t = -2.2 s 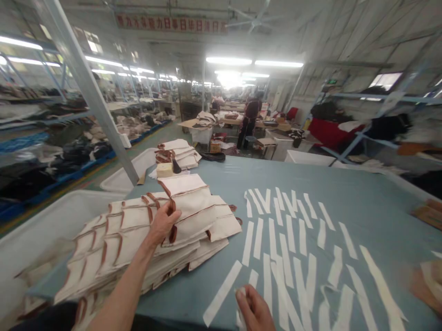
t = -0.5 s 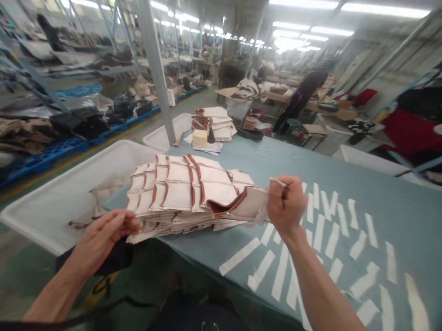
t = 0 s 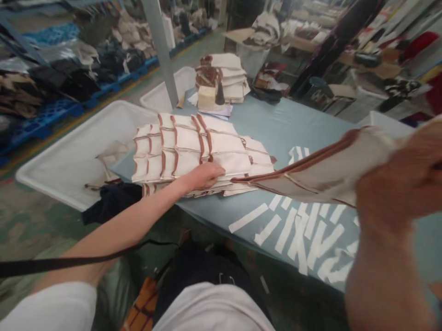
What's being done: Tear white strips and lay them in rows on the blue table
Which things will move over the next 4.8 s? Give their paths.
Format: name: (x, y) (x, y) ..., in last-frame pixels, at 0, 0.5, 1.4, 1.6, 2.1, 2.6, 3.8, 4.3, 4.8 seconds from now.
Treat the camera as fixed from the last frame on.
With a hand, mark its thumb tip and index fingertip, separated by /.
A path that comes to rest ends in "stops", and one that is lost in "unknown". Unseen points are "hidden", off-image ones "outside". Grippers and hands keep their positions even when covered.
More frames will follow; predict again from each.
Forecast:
cream fabric pouch with brown trim: (281, 184) (295, 203) (257, 204) (251, 205) (262, 240) (263, 231) (263, 242) (249, 245) (244, 244)
long frayed white strip: (340, 148) (377, 165) (278, 182) (266, 190) (282, 209) (289, 242) (282, 214) (258, 209) (249, 206)
left hand: (226, 183)/(226, 180) (225, 169)/(231, 169) (244, 197)/(242, 204) (251, 195)/(249, 203) (236, 207)/(234, 218) (246, 207)/(242, 219) (249, 214)/(245, 226) (236, 213)/(236, 224) (230, 213)/(231, 223)

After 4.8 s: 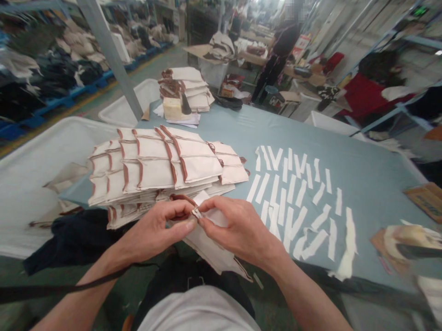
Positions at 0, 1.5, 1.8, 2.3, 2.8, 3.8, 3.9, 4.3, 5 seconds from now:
cream fabric pouch with brown trim: (209, 246) (201, 236) (201, 241) (194, 241) (187, 250) (178, 238) (174, 242) (191, 262) (211, 296)
long frayed white strip: (211, 210) (206, 199) (206, 200) (208, 217) (202, 226) (202, 225) (199, 229) (201, 236) (251, 292)
left hand: (194, 220)/(197, 229) (198, 210)/(195, 225) (198, 213)/(192, 226) (198, 206)/(189, 221) (191, 223)/(183, 244) unknown
right hand: (202, 218)/(198, 214) (201, 213)/(199, 212) (203, 216)/(200, 212) (197, 214)/(198, 212) (196, 232)/(186, 205) (187, 228)/(192, 233) (183, 232)/(188, 238) (187, 239)/(187, 244) (212, 238)/(214, 244)

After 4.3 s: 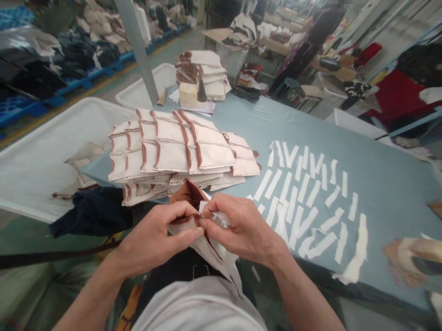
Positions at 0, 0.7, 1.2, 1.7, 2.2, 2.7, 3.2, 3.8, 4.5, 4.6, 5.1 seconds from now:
cream fabric pouch with brown trim: (207, 241) (229, 274) (230, 265) (212, 257) (212, 253) (214, 252) (215, 246) (232, 256) (244, 261) (242, 259) (247, 263)
long frayed white strip: (218, 217) (270, 275) (240, 247) (234, 255) (234, 261) (229, 236) (232, 229) (282, 220) (259, 203) (257, 202) (271, 185)
left hand: (198, 226)/(195, 231) (234, 255)/(226, 280) (227, 243)/(228, 257) (218, 240)/(222, 248) (211, 232)/(217, 246) (213, 224)/(212, 245) (214, 215)/(212, 236) (235, 226)/(231, 216) (259, 235)/(242, 247) (256, 235)/(240, 247) (252, 250)/(230, 261)
right hand: (205, 219)/(205, 223) (232, 219)/(232, 226) (241, 245)/(235, 223) (227, 249)/(222, 243) (234, 243)/(236, 255) (223, 225)/(225, 234) (221, 221)/(225, 228) (295, 157)/(279, 179) (284, 130)/(267, 152) (283, 131)/(269, 152) (290, 135)/(287, 146)

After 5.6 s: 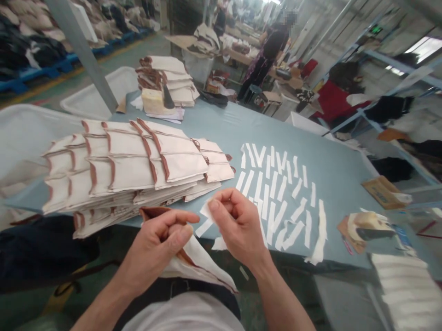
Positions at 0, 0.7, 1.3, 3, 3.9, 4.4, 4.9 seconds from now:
cream fabric pouch with brown trim: (192, 257) (183, 255) (179, 253) (153, 249) (154, 244) (153, 242) (162, 249)
long frayed white strip: (207, 211) (189, 222) (187, 219) (186, 228) (186, 219) (189, 213) hidden
left hand: (195, 225)/(193, 224) (185, 216)/(178, 231) (158, 203)/(174, 219) (146, 213)/(138, 215) (139, 209)/(138, 209) (143, 208)/(139, 211) (169, 215)/(167, 217)
right hand: (209, 201)/(212, 209) (188, 211)/(190, 219) (188, 218)/(196, 230) (232, 237)/(233, 255) (237, 225)/(240, 234) (241, 214)/(244, 226) (221, 210)/(229, 223)

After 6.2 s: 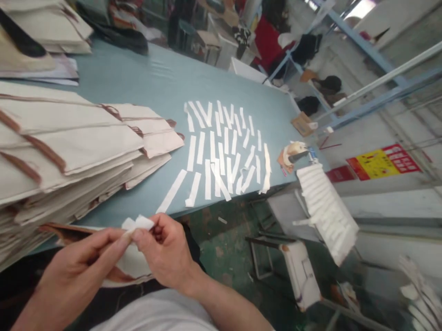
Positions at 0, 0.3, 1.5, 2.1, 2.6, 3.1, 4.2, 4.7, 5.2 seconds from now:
cream fabric pouch with brown trim: hidden (145, 256) hidden (163, 246) (158, 256) (111, 268) (76, 284) (105, 283) (87, 294)
long frayed white strip: (138, 223) (166, 228) (251, 254) (251, 254) hidden hidden hidden hidden hidden
short white strip: (193, 188) (193, 188) (193, 188) (199, 189) (166, 209) (145, 231) (85, 253) (105, 224) (94, 237)
right hand: (126, 235)/(140, 237) (158, 230)/(164, 236) (205, 215)/(207, 212) (198, 191)/(198, 194) (176, 200)/(166, 205) (176, 221)/(173, 230) (35, 270)/(54, 275) (72, 229)/(84, 234) (79, 247)/(68, 227)

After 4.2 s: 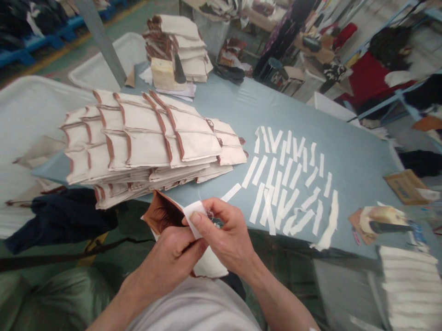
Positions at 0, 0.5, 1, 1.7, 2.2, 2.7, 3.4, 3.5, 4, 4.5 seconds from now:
cream fabric pouch with brown trim: (183, 234) (197, 245) (198, 247) (189, 226) (195, 220) (184, 233) (181, 216) (182, 206) (176, 205) (187, 209)
short white strip: (196, 217) (210, 203) (197, 208) (199, 202) (203, 192) (198, 227) (210, 199) (222, 189) (262, 175) (201, 196)
left hand: (206, 238)/(203, 262) (203, 230)/(203, 227) (198, 215)/(193, 224) (184, 200)/(194, 206) (169, 193)/(176, 219) (161, 209)/(166, 240) (168, 212)/(170, 221) (170, 202)/(171, 206) (171, 191)/(168, 194) (184, 196)/(191, 196)
right hand: (190, 214)/(188, 222) (211, 199)/(204, 205) (199, 211)/(194, 194) (193, 210)/(192, 195) (206, 182)/(201, 192) (202, 209)/(201, 221) (219, 193)/(215, 198) (234, 182)/(228, 187) (282, 149)/(270, 155) (205, 185)/(205, 195)

